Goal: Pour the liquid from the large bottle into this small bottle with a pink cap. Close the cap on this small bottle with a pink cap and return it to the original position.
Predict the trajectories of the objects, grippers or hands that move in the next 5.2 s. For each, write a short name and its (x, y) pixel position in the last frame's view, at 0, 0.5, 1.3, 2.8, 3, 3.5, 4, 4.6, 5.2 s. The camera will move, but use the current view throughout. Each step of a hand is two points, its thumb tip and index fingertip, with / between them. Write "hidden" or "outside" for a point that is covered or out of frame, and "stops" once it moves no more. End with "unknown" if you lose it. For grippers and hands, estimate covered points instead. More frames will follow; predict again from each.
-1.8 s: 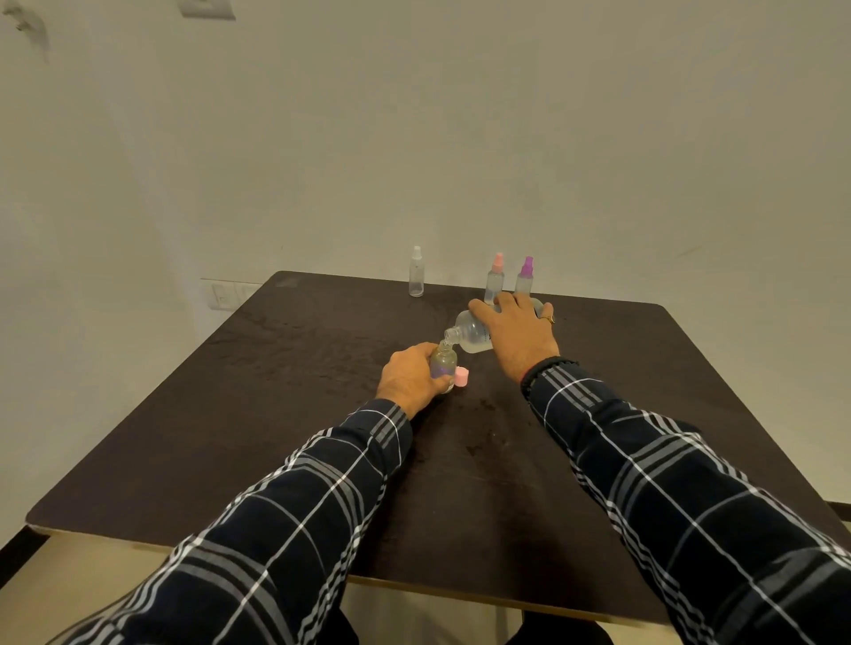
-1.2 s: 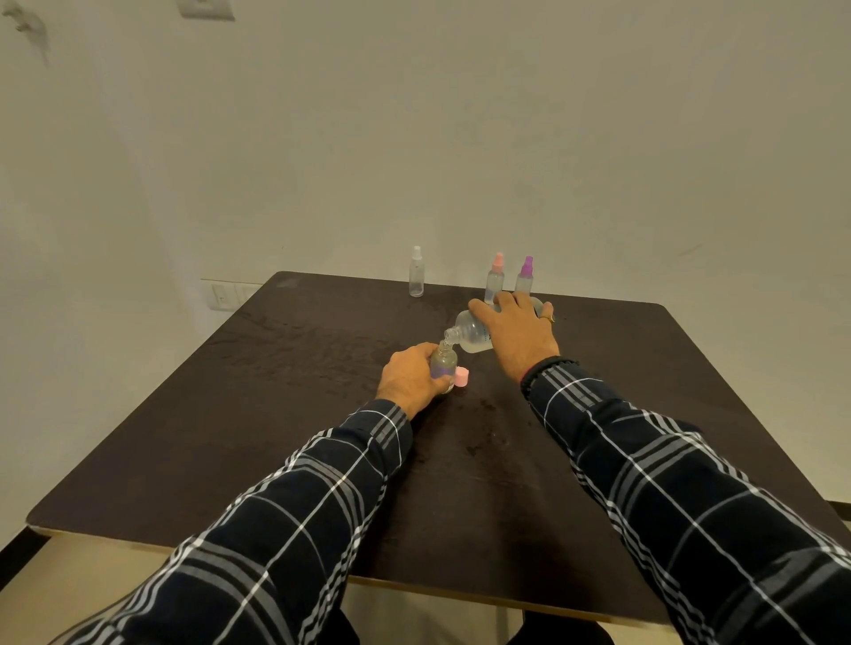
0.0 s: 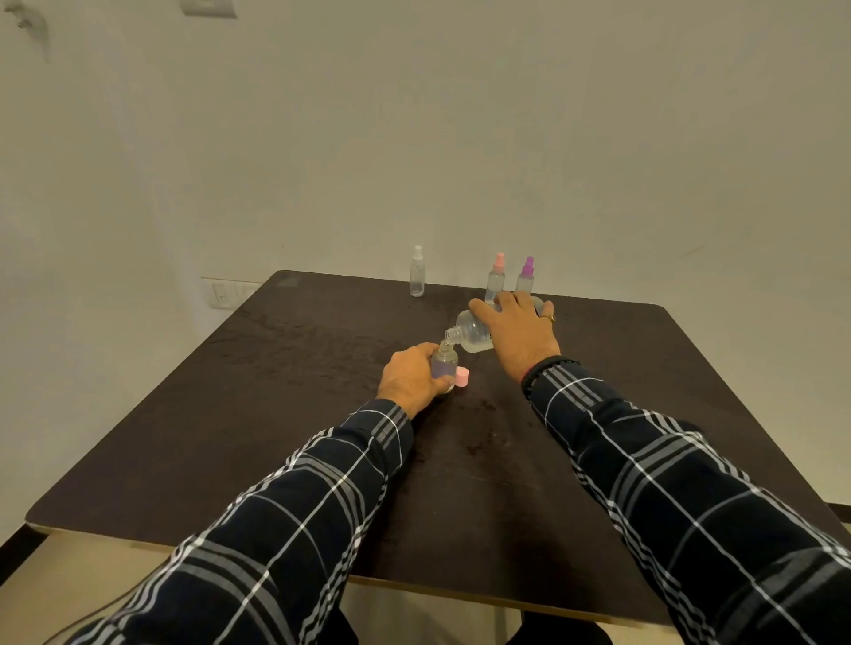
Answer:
large clear bottle with blue label: (491, 326) (491, 328) (508, 338) (524, 339) (524, 339) (524, 339) (524, 339) (519, 338) (516, 331)
small bottle with purple label: (444, 366) (443, 366) (444, 366) (444, 367) (442, 368) (443, 368) (442, 368) (450, 348) (459, 296)
pink cap: (461, 376) (461, 376) (461, 376) (455, 331) (445, 341) (446, 341) (445, 341) (455, 325) (460, 276)
left hand: (456, 380)/(440, 354) (456, 380)/(440, 354) (455, 380)/(439, 351) (453, 380)/(439, 351) (452, 381)/(441, 355) (451, 380)/(440, 355) (452, 379)/(439, 355) (458, 363)/(447, 336) (465, 306)/(450, 288)
right hand: (496, 342)/(476, 301) (496, 343)/(477, 305) (489, 347)/(515, 314) (456, 330)/(451, 321) (447, 342)/(444, 331) (454, 331)/(455, 348) (443, 338)/(441, 328) (501, 349)/(531, 328) (500, 343)/(529, 319)

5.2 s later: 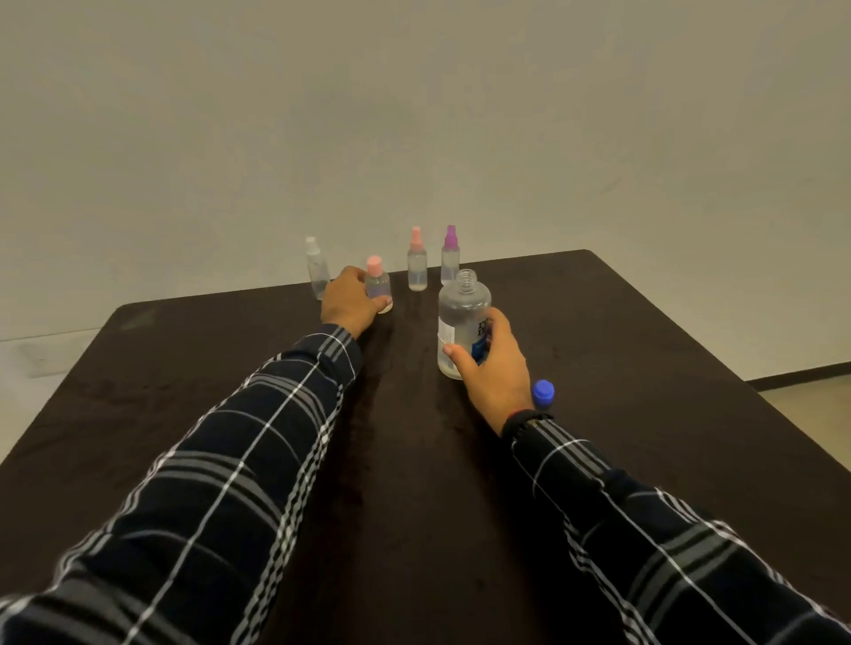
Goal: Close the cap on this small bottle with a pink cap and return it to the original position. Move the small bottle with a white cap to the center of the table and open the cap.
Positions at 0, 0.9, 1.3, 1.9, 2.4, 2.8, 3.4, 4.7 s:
small bottle with purple label: (379, 290) (373, 272) stops
pink cap: (375, 265) (370, 246) stops
small clear spray bottle: (318, 277) (318, 277) (318, 277) (333, 318) (376, 430) (380, 438) (376, 434) (374, 429)
white spray cap with tube: (312, 246) (312, 246) (312, 246) (324, 285) (366, 393) (372, 407) (368, 398) (368, 388)
left hand: (389, 300)/(365, 282) (372, 279)/(353, 266) (333, 268)/(286, 253) (343, 320)/(329, 308) (387, 429)/(367, 404) (384, 426)/(367, 419) (388, 427)/(368, 411) (379, 427)/(366, 414)
right hand: (448, 345)/(475, 307) (449, 346)/(471, 311) (449, 348)/(473, 311) (447, 349)/(475, 314) (396, 395)/(406, 377) (352, 405)/(378, 395) (379, 401)/(370, 380) (359, 401)/(370, 385)

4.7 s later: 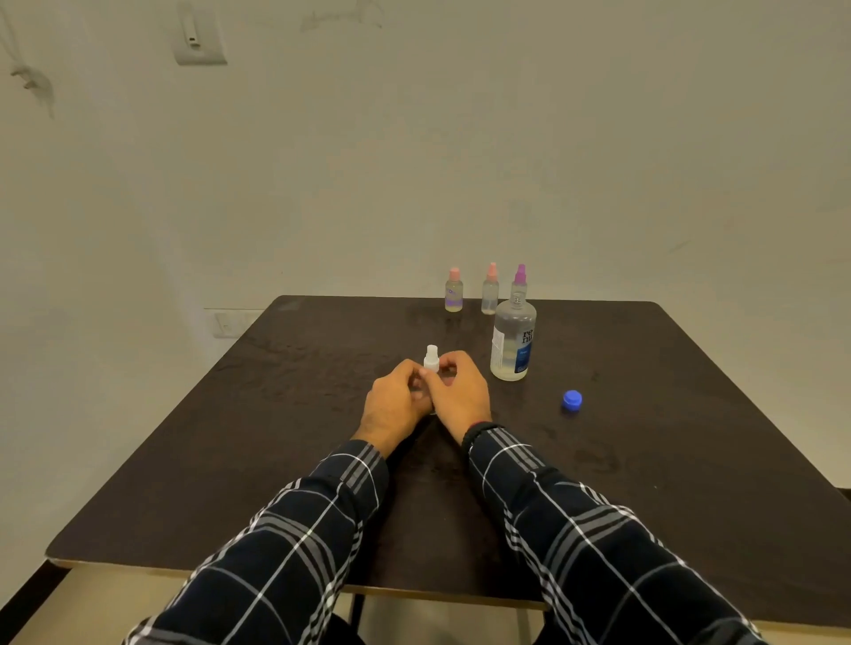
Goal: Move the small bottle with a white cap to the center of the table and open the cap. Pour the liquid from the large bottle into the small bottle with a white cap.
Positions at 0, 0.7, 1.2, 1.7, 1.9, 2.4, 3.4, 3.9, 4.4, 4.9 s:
large clear bottle with blue label: (513, 336) (513, 336) (513, 336) (513, 336) (514, 336) (491, 339) (477, 348) (476, 341) stops
white spray cap with tube: (431, 358) (484, 311) (465, 388) (464, 379) stops
right hand: (424, 369)/(434, 361) (487, 304)/(481, 305) (461, 391)/(471, 392) (521, 338)/(554, 328) (489, 339)/(535, 314) (480, 363)/(491, 319) (476, 364)/(462, 322) (484, 358)/(459, 320) (486, 351)/(459, 315) (483, 346)/(458, 311)

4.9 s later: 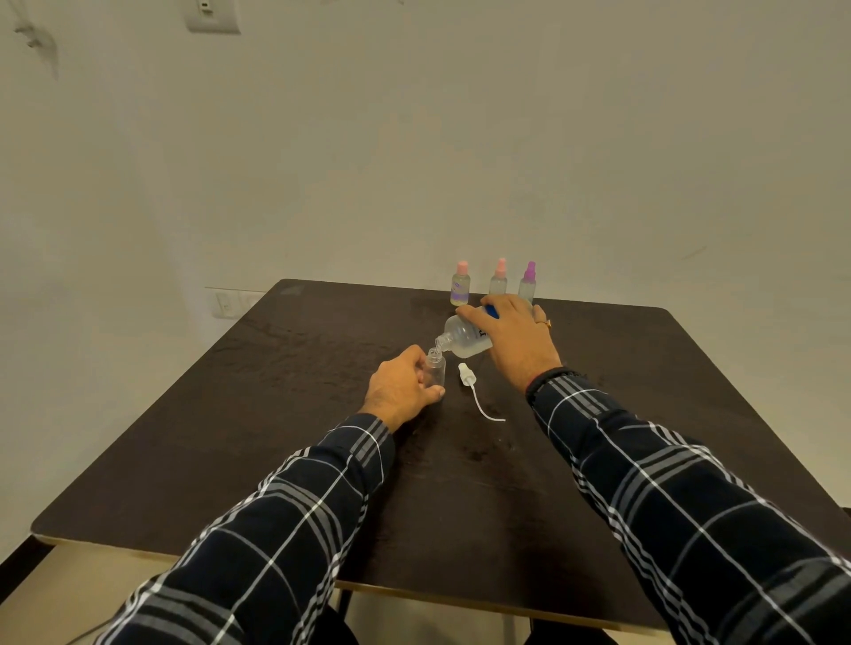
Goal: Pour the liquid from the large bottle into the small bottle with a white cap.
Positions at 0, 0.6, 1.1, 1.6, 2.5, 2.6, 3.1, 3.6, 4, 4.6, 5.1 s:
large clear bottle with blue label: (483, 331) (482, 331) (482, 330) (482, 330) (482, 328) (482, 328) (482, 329) (481, 328) (481, 329) (481, 334) (503, 340)
right hand: (489, 343)/(466, 305) (491, 345)/(465, 306) (492, 344)/(464, 305) (490, 343)/(464, 306) (489, 342)/(463, 306) (492, 340)/(464, 305) (490, 342)/(463, 306) (492, 341)/(462, 306) (491, 340)/(463, 304) (467, 352)/(474, 312) (486, 349)/(513, 315)

